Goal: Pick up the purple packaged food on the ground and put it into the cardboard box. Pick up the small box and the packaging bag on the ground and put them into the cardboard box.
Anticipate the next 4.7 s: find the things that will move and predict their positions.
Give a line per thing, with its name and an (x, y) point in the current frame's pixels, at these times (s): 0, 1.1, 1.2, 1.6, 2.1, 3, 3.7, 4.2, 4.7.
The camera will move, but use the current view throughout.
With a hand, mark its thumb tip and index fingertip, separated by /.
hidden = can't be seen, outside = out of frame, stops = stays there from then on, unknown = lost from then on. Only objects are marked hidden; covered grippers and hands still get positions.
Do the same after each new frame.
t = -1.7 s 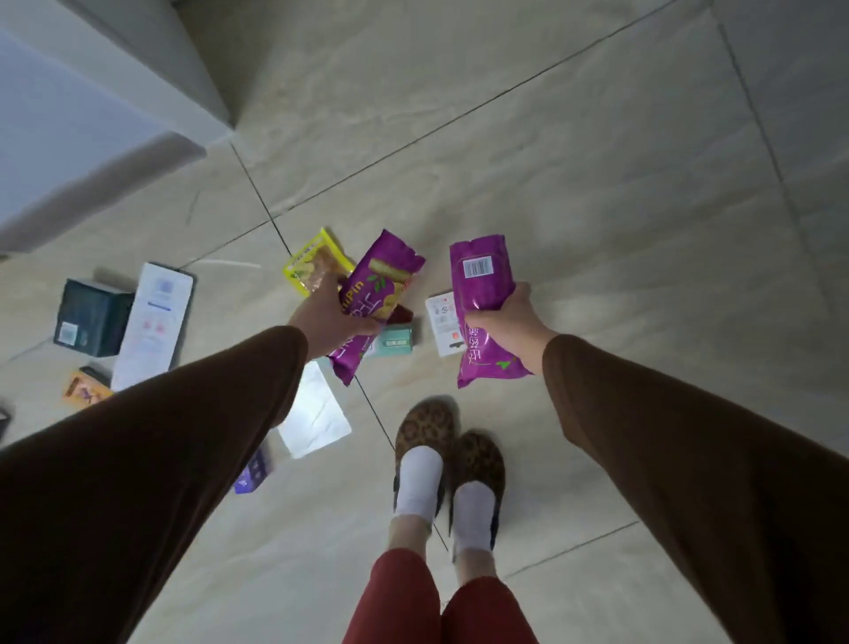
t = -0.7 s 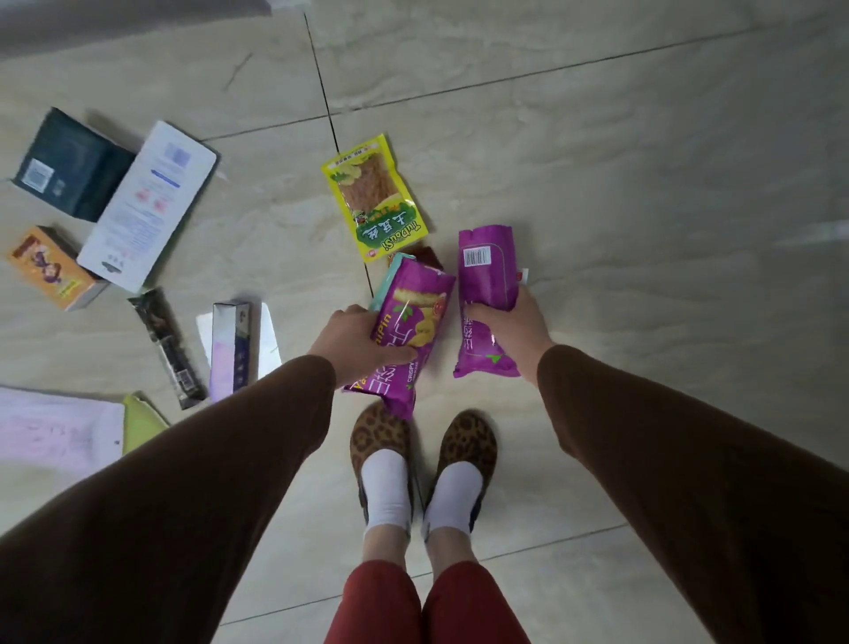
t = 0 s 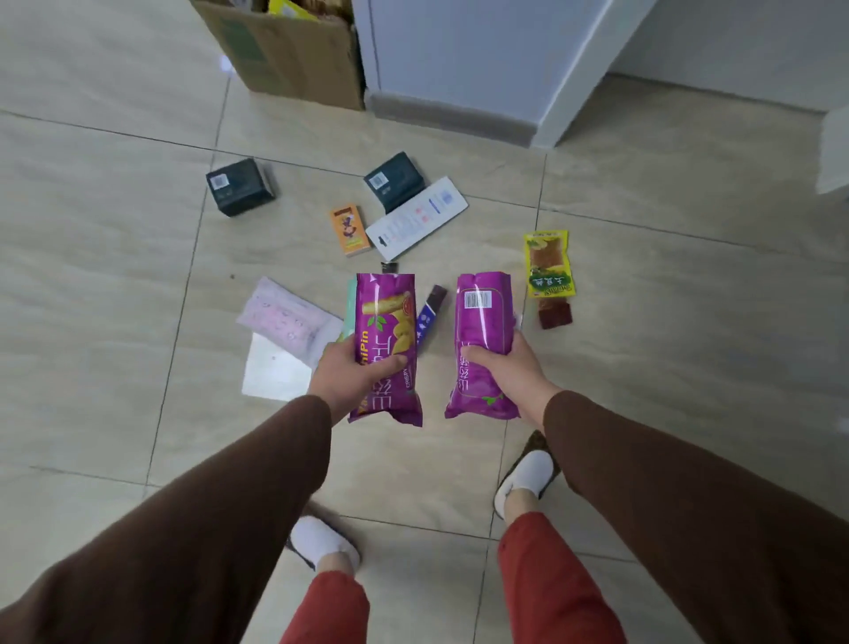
purple snack bag: (386, 345) (112, 206) (105, 183) (72, 76) outside outside outside stops
purple snack bag: (483, 345) (212, 195) (205, 176) (182, 96) (201, 34) outside outside stops
small teal box: (350, 305) outside outside outside outside outside hidden hidden hidden
small white box: hidden (11, 54) outside outside outside hidden hidden hidden hidden
left hand: (406, 362)/(387, 351) outside outside outside outside outside outside outside outside/(55, 47)
right hand: (459, 352)/(480, 328) (27, 127)/(94, 129) (17, 96)/(82, 99) outside outside outside outside outside outside/(1, 159)

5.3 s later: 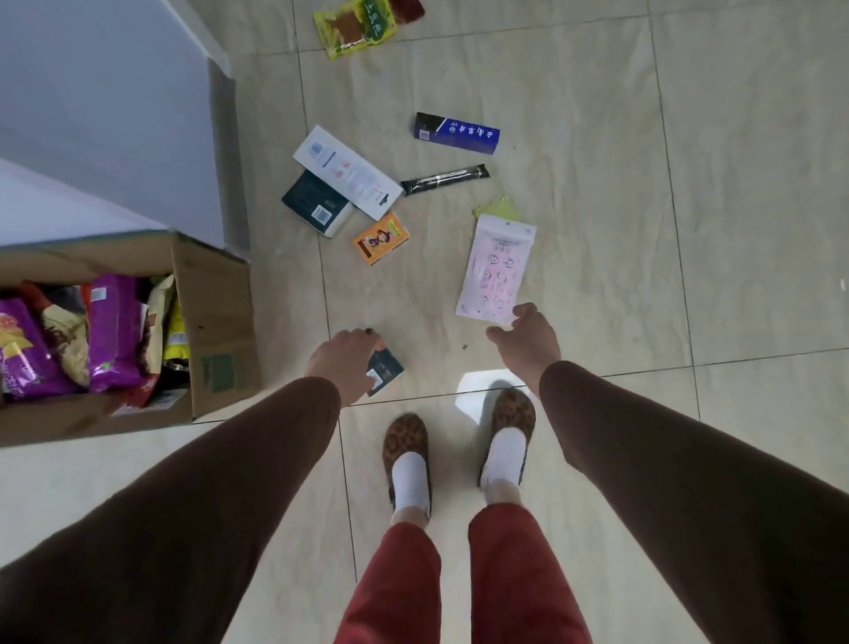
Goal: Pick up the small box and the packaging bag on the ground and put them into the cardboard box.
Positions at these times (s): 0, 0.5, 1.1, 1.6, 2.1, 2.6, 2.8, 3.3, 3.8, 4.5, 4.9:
dark green box: (382, 369) (379, 378) (393, 286) (401, 265) (391, 293) (259, 363) (181, 444) (52, 450) (18, 362) (36, 343) (36, 343)
small orange box: (381, 238) (381, 238) (381, 238) (382, 228) (359, 257) (190, 337) (96, 428) outside hidden hidden (46, 387)
pink flat pouch: (496, 270) (495, 268) (486, 251) (476, 225) (453, 260) (344, 326) (281, 376) (156, 379) (101, 334) (108, 326) (108, 326)
small yellow-green packet: (496, 210) (496, 210) (496, 210) (505, 205) (483, 238) (370, 298) (303, 348) (182, 357) (175, 326) (167, 291) (167, 291)
left hand: (369, 378)/(378, 345) (369, 359)/(389, 346) (400, 288)/(381, 268) (408, 253)/(383, 231) (395, 271)/(364, 259) (225, 363)/(192, 348) (109, 473)/(83, 451) outside outside outside (142, 400)/(152, 344)
right hand: (491, 329)/(513, 312) (484, 275)/(523, 275) (487, 250)/(492, 261) (482, 220)/(496, 218) (454, 252)/(458, 253) (311, 339)/(321, 337) (211, 415)/(227, 409) (23, 434)/(39, 427) outside (39, 448)/(73, 407) (275, 405)/(295, 365)

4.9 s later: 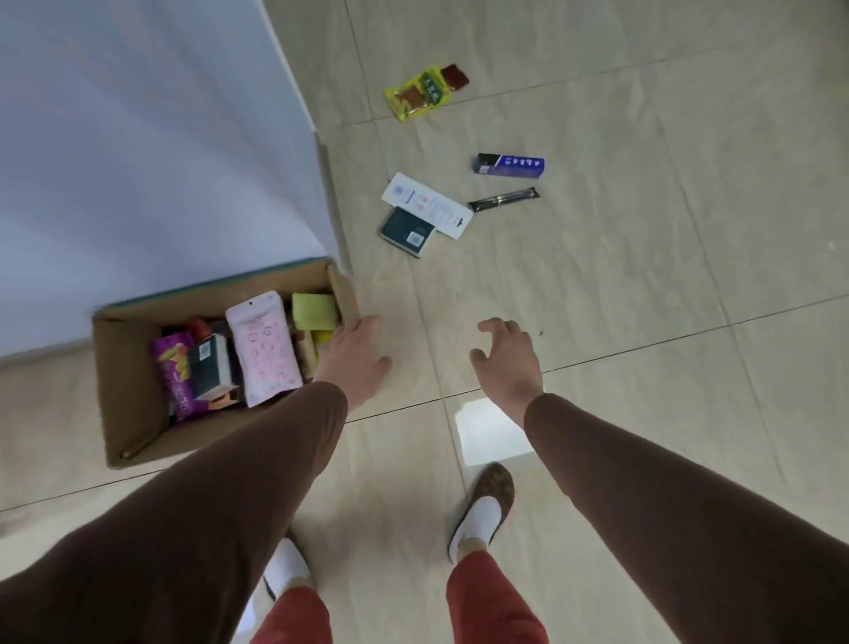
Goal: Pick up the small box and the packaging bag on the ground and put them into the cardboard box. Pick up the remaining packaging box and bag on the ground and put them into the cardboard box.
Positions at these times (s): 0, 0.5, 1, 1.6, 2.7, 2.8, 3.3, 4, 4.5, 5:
dark green box: (407, 231) (407, 231) (407, 231) (419, 238) (441, 226) (442, 210) (425, 110) (423, 112) (416, 117) (411, 111)
long white card package: (427, 206) (427, 206) (427, 206) (427, 206) (425, 216) (424, 204) (428, 98) (431, 98) (419, 99) (401, 91)
black stick sachet: (504, 199) (504, 199) (504, 199) (500, 197) (487, 162) (486, 152) (469, 61) (433, 70) (427, 90) (436, 63)
blue toothpaste box: (509, 165) (509, 165) (509, 165) (509, 165) (488, 171) (488, 160) (476, 82) (451, 86) (452, 98) (449, 82)
yellow snack bag: (418, 93) (418, 93) (418, 93) (418, 93) (418, 93) (418, 93) (418, 93) (415, 83) (402, 88) (385, 85)
small dark red packet: (454, 77) (454, 77) (454, 77) (454, 77) (454, 77) (454, 77) (454, 77) (449, 73) (446, 70) (458, 53)
left hand: (385, 359)/(377, 323) (458, 257)/(445, 230) (439, 208)/(437, 193) (408, 231)/(418, 217) (442, 226)/(440, 212) (445, 210)/(439, 199) (431, 109)/(415, 104) (431, 106)/(414, 102) (424, 111)/(412, 111) (422, 100)/(406, 108)
right hand: (481, 350)/(482, 325) (537, 234)/(534, 217) (525, 173)/(520, 163) (504, 197)/(498, 188) (501, 174)/(502, 166) (499, 163)/(500, 156) (471, 80)/(478, 80) (438, 83)/(444, 80) (435, 97)/(433, 95) (437, 80)/(444, 83)

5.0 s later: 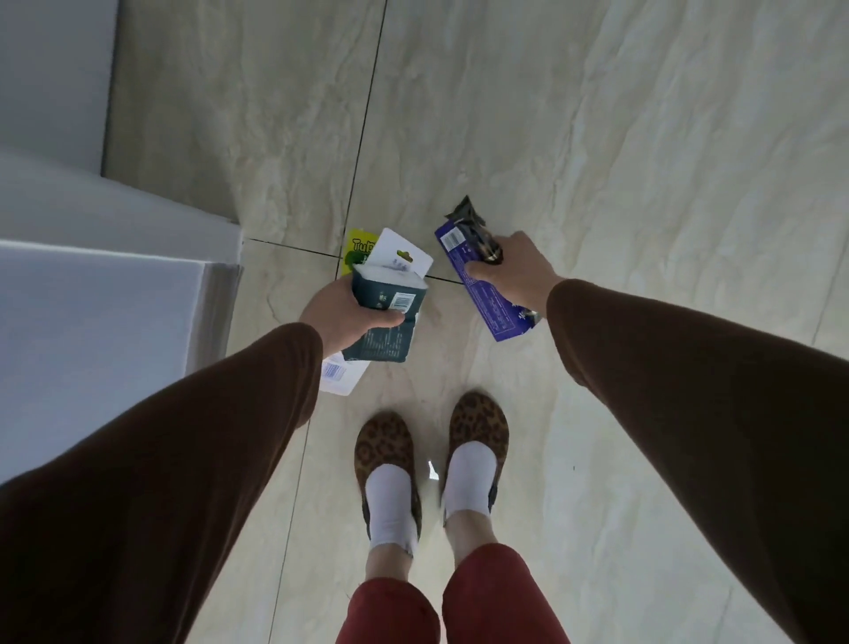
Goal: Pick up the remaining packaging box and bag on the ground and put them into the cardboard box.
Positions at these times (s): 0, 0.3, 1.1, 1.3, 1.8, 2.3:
dark green box: (386, 313) (367, 389) outside outside outside outside
long white card package: (390, 263) (370, 314) outside outside outside outside
black stick sachet: (479, 235) (519, 317) outside outside outside outside
blue toothpaste box: (483, 281) (507, 371) outside outside outside outside
yellow snack bag: (359, 251) (328, 305) outside outside outside outside
small dark red packet: (517, 257) (530, 284) outside outside outside hidden
left hand: (406, 321)/(384, 298) (385, 396)/(366, 357) outside outside outside outside
right hand: (463, 269)/(478, 268) (493, 350)/(509, 343) outside outside outside outside

